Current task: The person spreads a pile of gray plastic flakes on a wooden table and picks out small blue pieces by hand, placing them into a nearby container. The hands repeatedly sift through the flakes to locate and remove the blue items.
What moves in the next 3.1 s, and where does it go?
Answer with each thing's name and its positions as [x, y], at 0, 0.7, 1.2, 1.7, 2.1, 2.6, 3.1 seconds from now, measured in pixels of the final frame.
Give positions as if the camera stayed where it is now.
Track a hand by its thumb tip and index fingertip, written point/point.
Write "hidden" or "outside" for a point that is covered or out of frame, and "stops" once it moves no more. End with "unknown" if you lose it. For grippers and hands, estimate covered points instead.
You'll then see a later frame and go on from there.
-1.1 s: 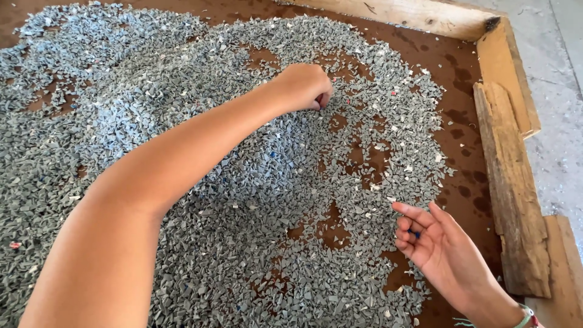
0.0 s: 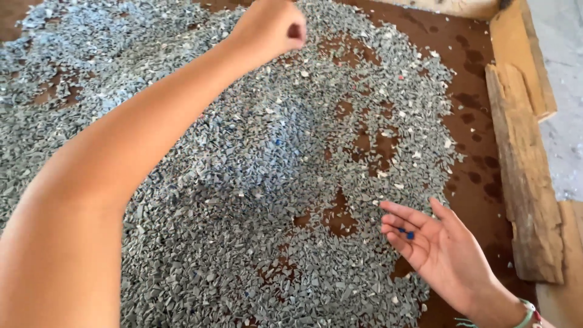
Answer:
small blue plastic pieces: [408, 234] [414, 226] [414, 225] [413, 225] [401, 236] [396, 245] [391, 254]
left hand: [314, 49]/[310, 53] [293, 71]/[301, 78] [298, 80]/[297, 82] [301, 70]/[302, 71] [348, 109]/[347, 109] [361, 261]/[354, 264] [246, 76]/[246, 60]
right hand: [430, 199]/[385, 207] [437, 192]/[393, 197] [437, 189]/[392, 195] [435, 189]/[391, 196] [417, 199]/[376, 207] [391, 243]/[364, 247] [395, 220]/[364, 235]

